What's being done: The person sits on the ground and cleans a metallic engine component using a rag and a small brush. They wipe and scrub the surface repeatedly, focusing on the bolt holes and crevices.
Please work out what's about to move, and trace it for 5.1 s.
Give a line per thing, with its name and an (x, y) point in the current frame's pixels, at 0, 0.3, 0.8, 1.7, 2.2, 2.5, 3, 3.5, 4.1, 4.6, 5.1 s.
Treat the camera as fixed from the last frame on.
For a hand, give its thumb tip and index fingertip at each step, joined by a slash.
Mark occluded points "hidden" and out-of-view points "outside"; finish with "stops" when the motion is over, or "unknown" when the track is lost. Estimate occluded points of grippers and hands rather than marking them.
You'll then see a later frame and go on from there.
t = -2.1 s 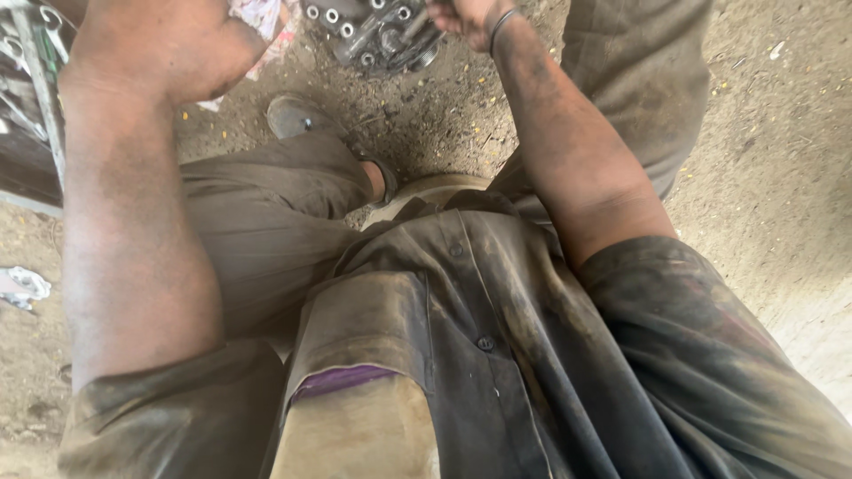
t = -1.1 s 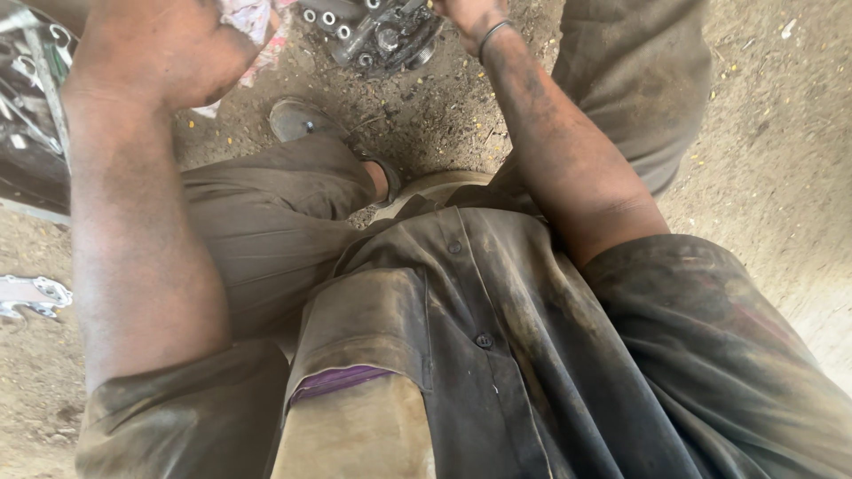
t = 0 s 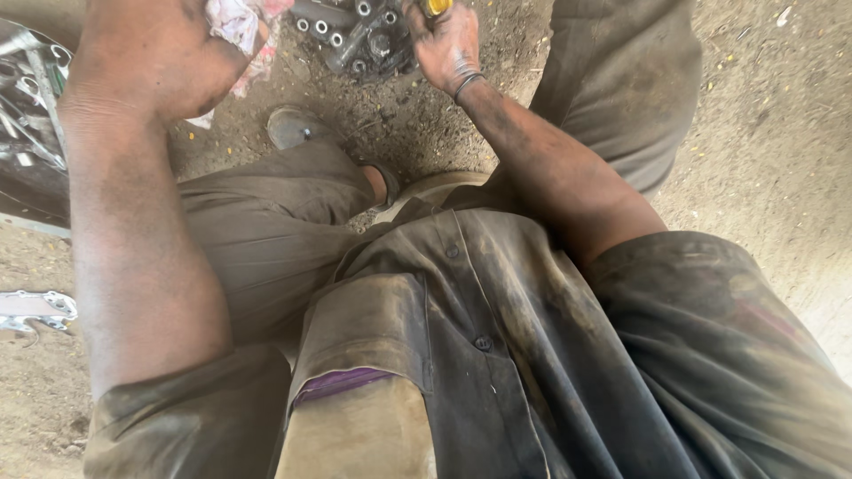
white and pink rag: (242, 32) (246, 33) (242, 35) (242, 14) (240, 33) (248, 26) (236, 23) (239, 26) (237, 18) (242, 25) (240, 30)
yellow-handled scraper knife: (435, 7) (437, 9) hidden hidden hidden (406, 6) (406, 2) hidden hidden hidden hidden
left hand: (237, 44)/(222, 7) (230, 49)/(218, 20) (251, 47)/(238, 1) (247, 30)/outside (256, 46)/outside (258, 34)/outside (264, 38)/outside (245, 45)/outside (247, 40)/outside (234, 53)/outside (251, 40)/outside
right hand: (414, 6)/(412, 9) (414, 12)/(411, 25) (416, 17)/(415, 28) outside/(407, 7) (431, 7)/(434, 19) outside/(417, 7) outside/(420, 10) (419, 7)/(425, 21) (422, 9)/(428, 19) (419, 12)/(425, 18) (416, 4)/(421, 12)

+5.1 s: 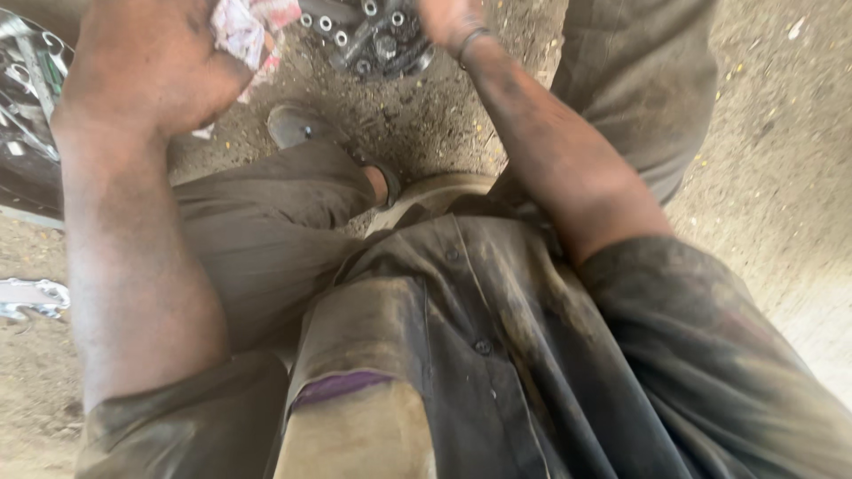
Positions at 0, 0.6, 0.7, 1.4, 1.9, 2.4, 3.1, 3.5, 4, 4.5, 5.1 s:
white and pink rag: (248, 32) (252, 35) (247, 36) (313, 12) (413, 61) (379, 38) (417, 115) (375, 132) (395, 119) (311, 88) (329, 97)
yellow-handled scraper knife: hidden hidden hidden hidden outside (457, 1) (451, 35) (494, 15) (468, 76) (426, 74) (384, 73)
left hand: (258, 43)/outside (262, 44)/outside (259, 50)/outside (336, 35)/outside (394, 74)/(399, 50) (411, 84)/(411, 80) (428, 87)/(422, 86) (391, 133)/(385, 125) (402, 119)/(398, 103) (323, 106)/(312, 101) (338, 63)/(316, 50)
right hand: (424, 3)/(428, 11) (428, 15)/(427, 21) (425, 7)/(421, 17) outside outside outside/(468, 7) (433, 50)/(427, 60) (505, 0)/outside (472, 62)/(463, 65) (426, 87)/(431, 89) (400, 89)/(416, 81)

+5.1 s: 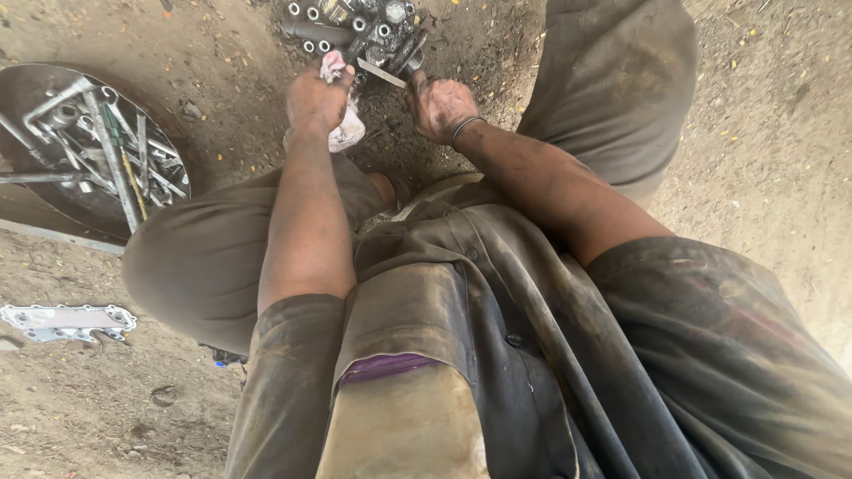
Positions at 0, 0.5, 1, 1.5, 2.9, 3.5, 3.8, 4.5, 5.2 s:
white and pink rag: (342, 106) (355, 86) (337, 96) (351, 99) (355, 62) (360, 63) (349, 82) (363, 72) (361, 104)
yellow-handled scraper knife: (394, 80) (396, 69) (399, 59) (399, 73) (412, 36) (427, 18) (410, 39) (411, 34) (413, 29)
left hand: (350, 73)/(329, 62) (356, 45)/(348, 38) (327, 40)/(326, 63) (365, 60)/(352, 54) (380, 30)/(343, 19) outside/(327, 22) (359, 21)/(337, 46) (371, 1)/(339, 37) (381, 47)/(347, 58)
right hand: (411, 94)/(426, 87) (406, 79)/(427, 82) (415, 75)/(430, 74) (413, 86)/(430, 81) (424, 50)/(440, 55) (447, 16)/(450, 31) (425, 55)/(435, 45) (461, 18)/(472, 28) (419, 47)/(409, 76)

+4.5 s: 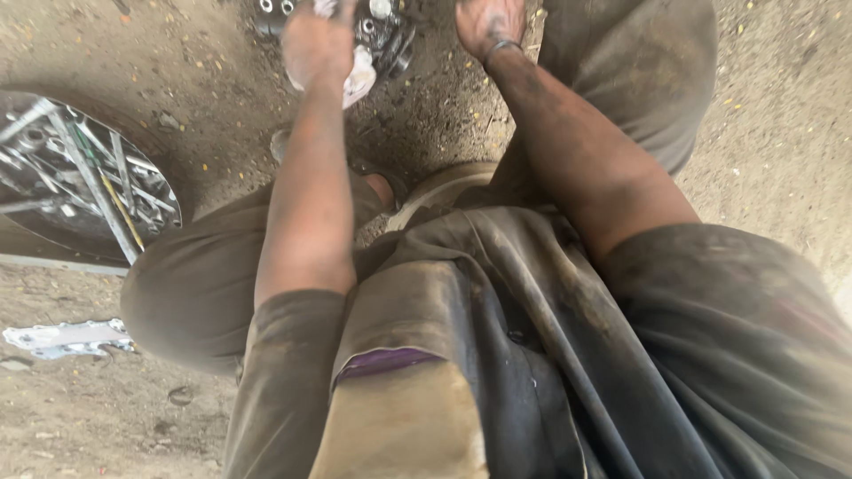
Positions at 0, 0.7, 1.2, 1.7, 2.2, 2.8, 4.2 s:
white and pink rag: (353, 69) (353, 103) (356, 106) (351, 110) stops
yellow-handled scraper knife: (399, 26) (401, 20) (403, 33) (408, 26) (406, 35) (421, 41) hidden
left hand: outside/(326, 36) (368, 43)/(336, 56) (369, 41)/(335, 54) (358, 44)/(339, 52) (361, 42)/(339, 55) (355, 42)/(328, 54) (348, 43)/(328, 62)
right hand: (451, 5)/(463, 14) (408, 38)/(400, 70) (410, 95)/(415, 96) (416, 67)/(417, 63) (413, 68)/(414, 84) (446, 65)/(452, 78) (415, 44)/(436, 62)

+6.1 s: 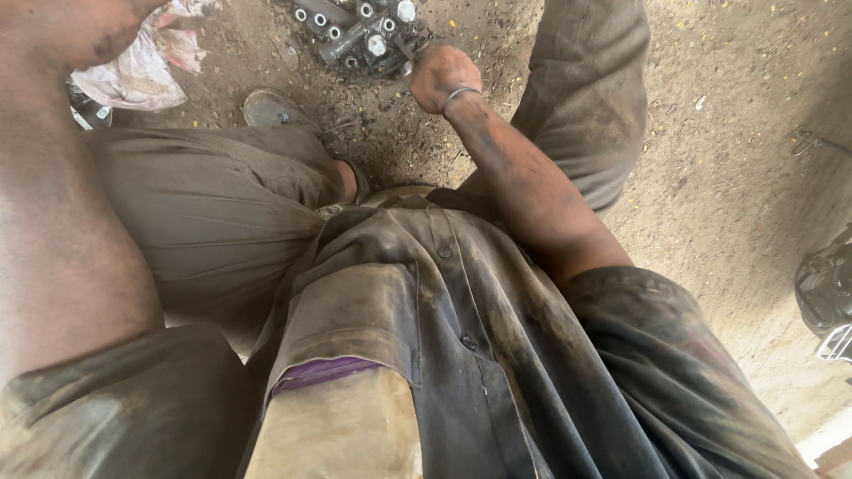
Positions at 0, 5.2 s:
yellow-handled scraper knife: (406, 53) (436, 96)
right hand: (426, 70)/(426, 76) (448, 105)/(449, 101)

